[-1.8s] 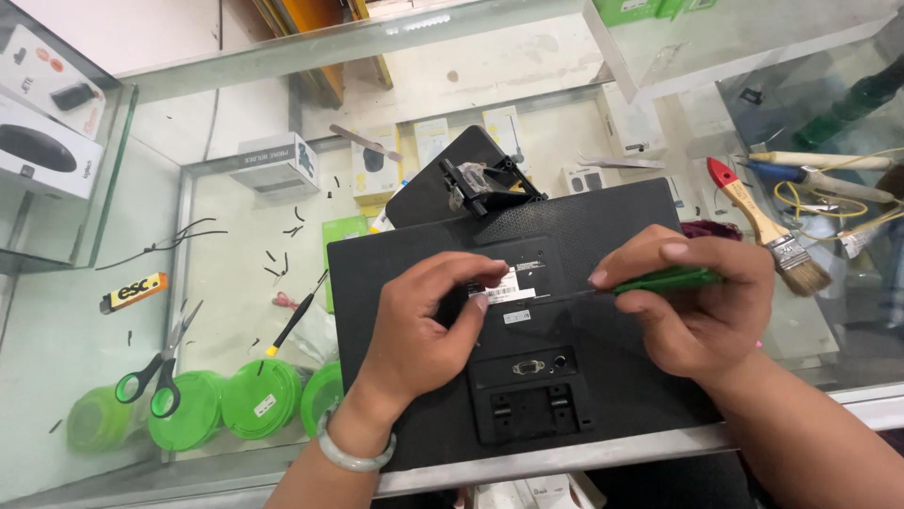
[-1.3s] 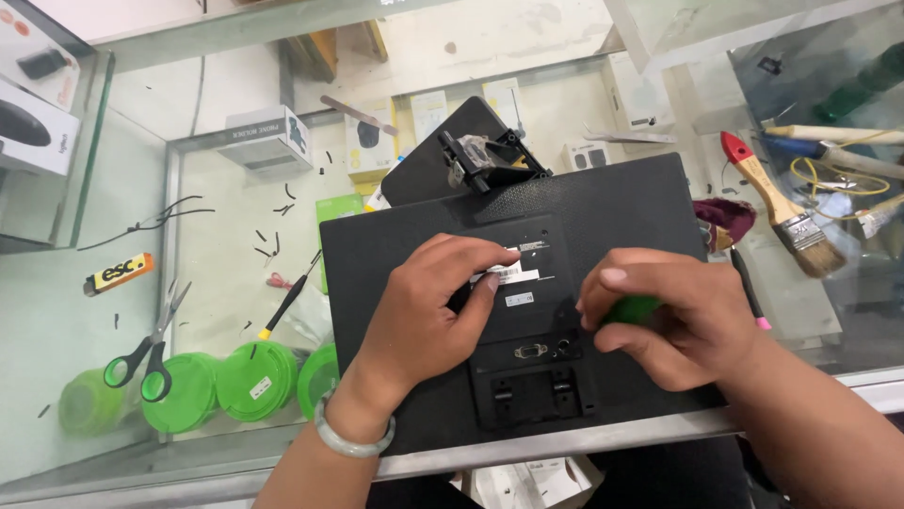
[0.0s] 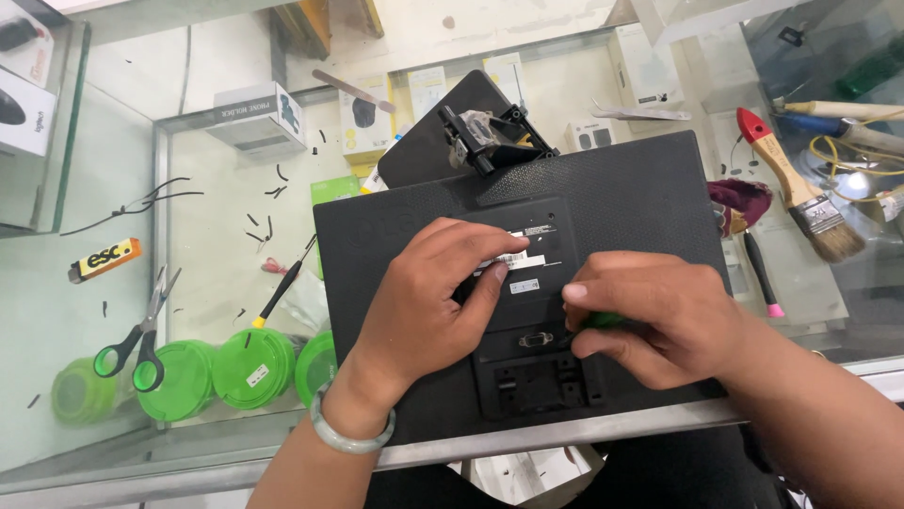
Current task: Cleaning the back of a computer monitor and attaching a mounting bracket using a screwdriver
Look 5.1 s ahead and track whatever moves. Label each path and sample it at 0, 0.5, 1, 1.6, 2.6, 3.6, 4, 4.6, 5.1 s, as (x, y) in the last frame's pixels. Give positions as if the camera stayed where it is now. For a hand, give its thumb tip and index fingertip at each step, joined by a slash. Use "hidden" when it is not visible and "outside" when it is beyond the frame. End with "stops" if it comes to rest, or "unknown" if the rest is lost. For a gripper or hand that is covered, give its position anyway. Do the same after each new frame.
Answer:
green-handled screwdriver: (599, 320) (597, 320) hidden hidden hidden hidden hidden (606, 339) (667, 254)
left hand: (504, 261)/(524, 248) (506, 262)/(523, 249) (504, 263)/(524, 251) (518, 289)/(547, 280) (554, 341)/(558, 340) (540, 339)/(530, 356) (549, 334)/(566, 338) (571, 351)/(572, 332) (548, 317)/(549, 314)
right hand: (578, 345)/(569, 294) (575, 342)/(567, 298) (578, 361)/(570, 329) (617, 376)/(566, 363) (609, 391)/(554, 372) (607, 381)/(536, 375) (616, 356)/(555, 354) (616, 343)/(603, 318) (666, 340)/(655, 317)

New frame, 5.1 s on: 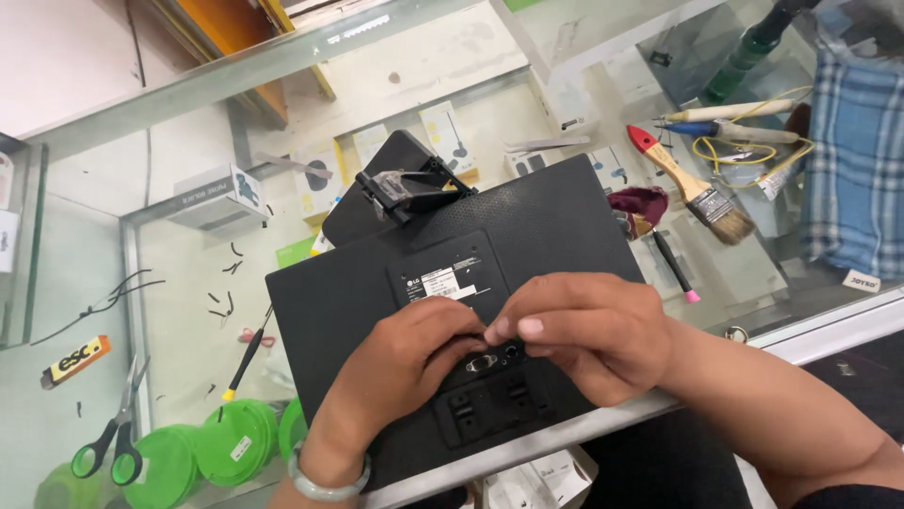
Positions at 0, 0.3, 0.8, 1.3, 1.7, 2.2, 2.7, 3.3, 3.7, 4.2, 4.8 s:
green-handled screwdriver: (559, 267) (584, 229) (616, 178) (685, 144) (667, 152) (673, 150) (656, 145) (688, 112) (647, 159) (644, 160) (655, 139)
maroon patterned cloth: (637, 209) (637, 209) (637, 209) (637, 209) (637, 209) (637, 209) (624, 176) (607, 150) stops
left hand: (477, 339)/(479, 336) (464, 326)/(462, 302) (451, 323)/(452, 315) (447, 312)/(452, 308) (445, 315)/(454, 312) (449, 318)/(456, 315) (452, 318)/(458, 315) (449, 318)/(455, 314) (451, 319)/(458, 316) (444, 318)/(444, 287) (441, 314)/(435, 282)
right hand: (548, 343)/(526, 326) (562, 355)/(532, 352) (618, 185)/(620, 185) (674, 158)/(687, 157) (646, 183)/(679, 173) (669, 184)/(673, 175) (631, 159)/(629, 154) (649, 120)/(635, 90) (647, 184)/(656, 175) (648, 186)/(659, 178) (654, 153)/(662, 150)

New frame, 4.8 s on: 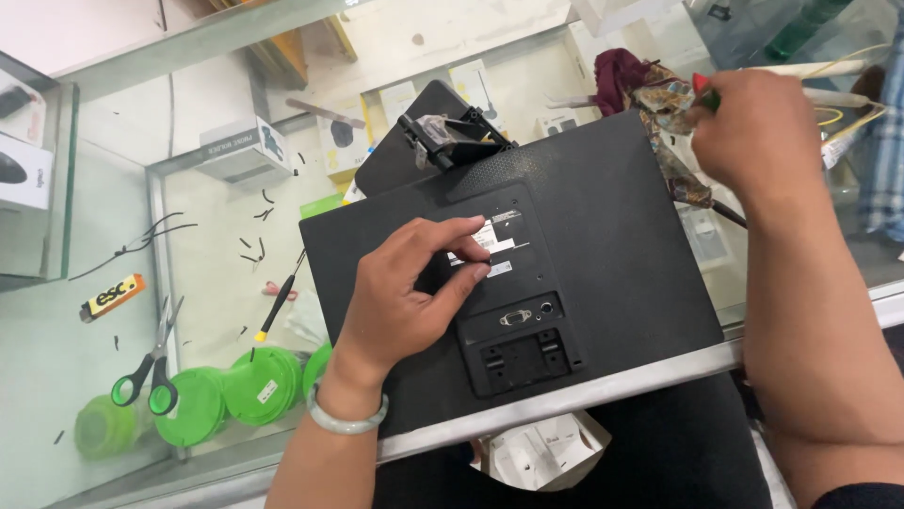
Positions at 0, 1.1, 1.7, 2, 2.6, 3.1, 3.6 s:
green-handled screwdriver: (705, 100) (719, 97) (671, 150) (639, 184) (552, 279) (557, 272) (560, 275)
left hand: (481, 262)/(480, 227) (475, 267)/(488, 265) (472, 261)/(482, 259) (472, 260)/(479, 257) (503, 290)/(511, 278) (513, 299)/(514, 288) (513, 298)/(518, 294)
right hand: (702, 115)/(711, 112) (722, 114)/(738, 112) (559, 233)/(550, 239) (558, 299)/(550, 310) (536, 271)/(523, 274) (529, 288)/(524, 285) (524, 293)/(526, 292)

